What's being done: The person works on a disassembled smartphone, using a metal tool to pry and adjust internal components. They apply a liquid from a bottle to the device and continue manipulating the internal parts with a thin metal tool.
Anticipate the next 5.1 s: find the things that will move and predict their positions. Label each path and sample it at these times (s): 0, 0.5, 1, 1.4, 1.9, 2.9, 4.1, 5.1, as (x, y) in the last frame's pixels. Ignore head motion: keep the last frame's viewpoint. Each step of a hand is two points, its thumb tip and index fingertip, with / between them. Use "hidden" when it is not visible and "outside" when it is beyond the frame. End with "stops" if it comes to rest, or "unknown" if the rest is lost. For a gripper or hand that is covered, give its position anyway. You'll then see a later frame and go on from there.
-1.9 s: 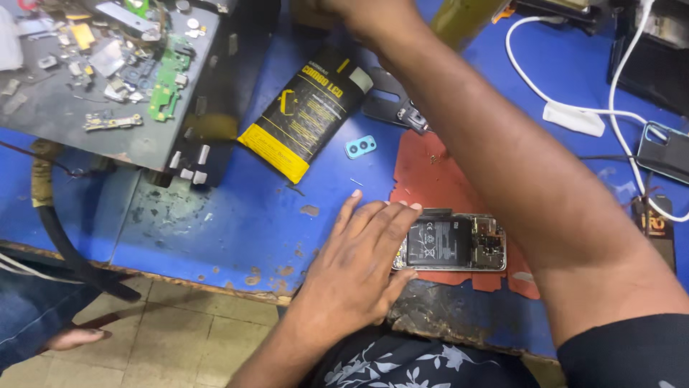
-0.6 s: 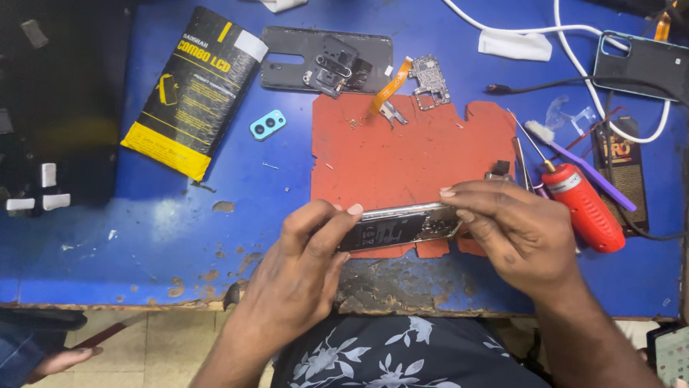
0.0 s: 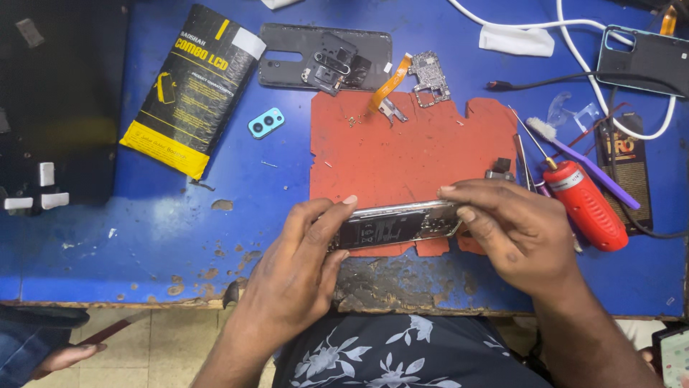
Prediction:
opened smartphone with battery: (394, 225) (391, 226) (374, 235) (338, 244) (335, 241) (312, 246) (320, 257) (333, 258)
left hand: (343, 256)/(347, 197) (341, 258)/(345, 197) (330, 264)/(335, 206) (305, 268)/(309, 215) (302, 263)/(309, 217) (283, 262)/(289, 216) (296, 276)/(297, 258) (297, 274)/(298, 262)
right hand: (462, 209)/(451, 192) (464, 207)/(453, 189) (420, 222)/(413, 204) (356, 233)/(347, 215) (355, 228)/(353, 224) (339, 248)/(330, 223) (343, 264)/(336, 248) (370, 268)/(355, 246)

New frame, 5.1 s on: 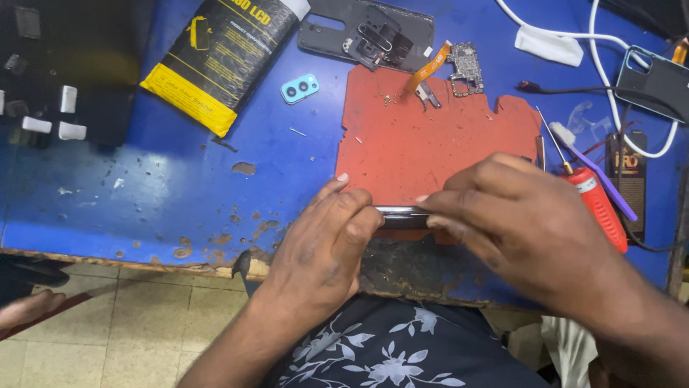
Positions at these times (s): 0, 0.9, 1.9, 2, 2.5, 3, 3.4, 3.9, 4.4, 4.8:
opened smartphone with battery: (404, 217) (410, 215) (398, 213) (397, 213) (396, 217) (395, 217) (398, 213) (409, 206) (417, 210) (417, 210)
left hand: (356, 233)/(374, 215) (360, 229)/(378, 210) (358, 231)/(378, 209) (361, 229)/(378, 209) (364, 229)/(379, 216) (364, 229)/(376, 217) (377, 237)/(384, 213) (397, 228)/(388, 194) (403, 234)/(392, 199) (400, 234)/(392, 199)
right hand: (441, 229)/(431, 205) (440, 216)/(434, 208) (424, 229)/(412, 205) (424, 229)/(414, 207) (420, 235)/(414, 215) (421, 236)/(413, 214) (424, 232)/(415, 208) (458, 239)/(438, 203) (449, 228)/(444, 206) (446, 221)/(442, 204)

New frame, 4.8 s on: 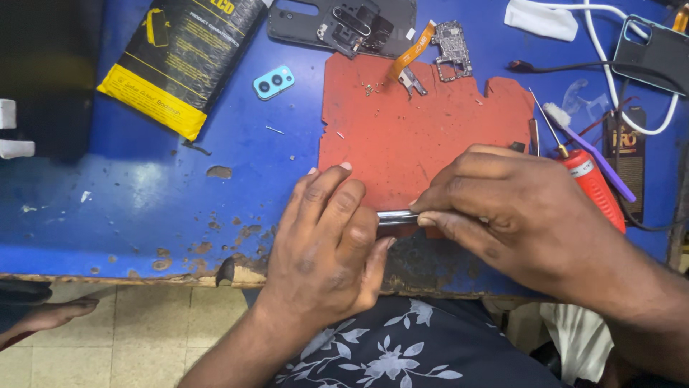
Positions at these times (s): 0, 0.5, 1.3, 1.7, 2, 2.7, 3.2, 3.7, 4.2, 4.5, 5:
opened smartphone with battery: (398, 218) (399, 220) (395, 230) (396, 230) (402, 229) (456, 220) (460, 230) (443, 221) (405, 223) (400, 223) (397, 222)
metal tweezers: (535, 138) (535, 138) (535, 138) (535, 138) (535, 138) (535, 138) outside outside (555, 285) (506, 294) (517, 246)
left hand: (384, 242)/(371, 209) (384, 244)/(371, 211) (380, 248)/(369, 228) (379, 247)/(370, 231) (381, 250)/(374, 232) (410, 239)/(406, 221) (417, 249)/(412, 234) (396, 241)/(385, 221) (382, 249)/(373, 224) (379, 248)/(370, 228) (385, 248)/(374, 228)
right hand: (429, 229)/(424, 210) (426, 230)/(422, 211) (431, 245)/(425, 225) (436, 250)/(423, 224) (445, 249)/(439, 222) (574, 231)/(569, 216) (582, 180)/(595, 166) outside (461, 277)/(472, 257) (429, 268)/(437, 251) (441, 255)/(446, 239)

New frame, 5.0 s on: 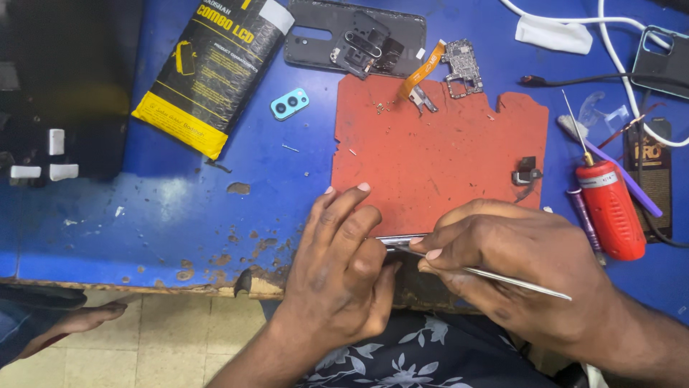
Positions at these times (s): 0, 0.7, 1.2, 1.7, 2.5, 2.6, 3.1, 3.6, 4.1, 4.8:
opened smartphone with battery: (403, 241) (404, 241) (404, 241) (396, 247) (394, 246) (394, 246) (403, 245) (392, 248) (389, 248) (407, 252)
metal tweezers: (495, 277) (488, 267) (504, 347) (484, 280) (476, 263) (476, 262) (507, 347) (469, 265) (462, 253) (532, 320)
right hand: (443, 275)/(447, 260) (447, 272)/(448, 256) (425, 292)/(428, 273) (426, 283)/(435, 269) (433, 278)/(443, 268) (433, 277)/(441, 266) (420, 293)/(431, 278) (425, 282)/(437, 270) (425, 276)/(438, 259) (456, 294)/(452, 273)

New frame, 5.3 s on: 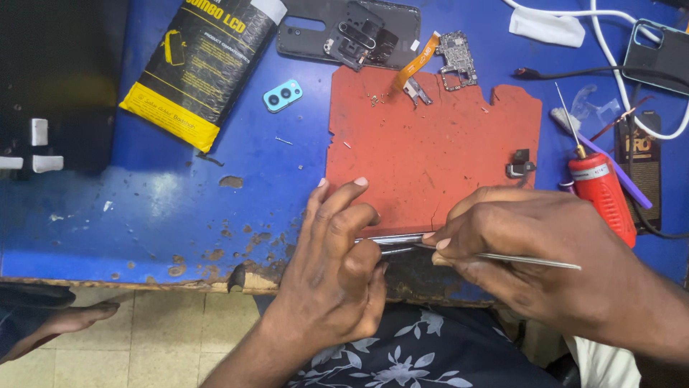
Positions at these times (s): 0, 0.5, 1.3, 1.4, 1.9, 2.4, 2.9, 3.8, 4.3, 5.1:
opened smartphone with battery: (403, 241) (408, 241) (420, 245) (420, 245) (420, 245) (421, 246) (420, 244) (418, 247) (420, 244) (438, 240)
metal tweezers: (504, 258) (510, 266) (526, 265) (525, 262) (558, 302) (526, 271) (518, 250) (511, 257) (525, 272) (454, 347)
left hand: (379, 266)/(372, 254) (385, 264)/(387, 249) (390, 260)/(390, 251) (389, 259)/(390, 251) (390, 259)/(391, 250) (390, 261)/(391, 252) (390, 260)/(391, 249) (387, 261)/(388, 254) (391, 263)/(391, 249) (403, 273)/(398, 253)
right hand: (457, 277)/(464, 260) (461, 276)/(458, 257) (481, 282)/(489, 265) (480, 281)/(492, 265) (475, 288)/(467, 263) (470, 284)/(472, 265) (473, 274)/(480, 257) (463, 274)/(472, 260) (471, 278)/(473, 263) (452, 282)/(447, 252)

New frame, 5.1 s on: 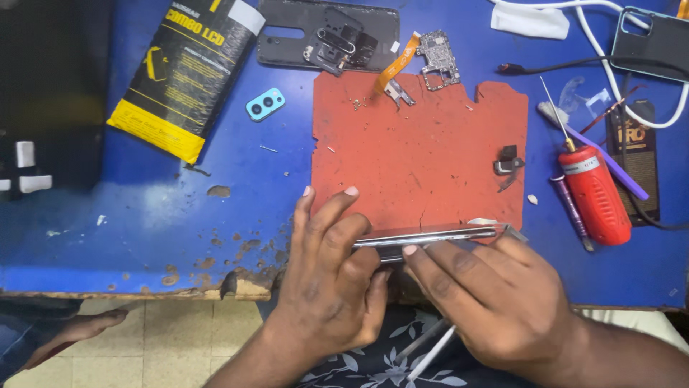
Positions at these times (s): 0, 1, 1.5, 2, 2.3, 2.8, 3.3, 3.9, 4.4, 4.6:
opened smartphone with battery: (415, 240) (373, 235) (371, 226) (356, 232) (354, 234) (352, 235) (339, 227) (316, 221) stops
metal tweezers: (431, 347) (669, 274) (463, 287) (425, 305) (425, 303) (426, 302) (487, 276) (489, 193) (469, 185) (465, 183)
left hand: (384, 274)/(373, 255) (395, 300)/(363, 174) (406, 276)/(335, 163) (392, 276)/(329, 173) (393, 278)/(331, 171) (391, 280)/(328, 172) (364, 264)/(307, 171) (305, 255)/(291, 162) (275, 244)/(303, 167) (268, 240)/(303, 165)
right hand: (431, 281)/(422, 252) (537, 236)/(520, 227) (419, 271)/(420, 242) (402, 263)/(411, 247) (403, 258)/(414, 245) (403, 259)/(413, 246) (439, 234)/(430, 215) (486, 205)/(487, 188) (481, 203)/(478, 175) (478, 202)/(473, 171)

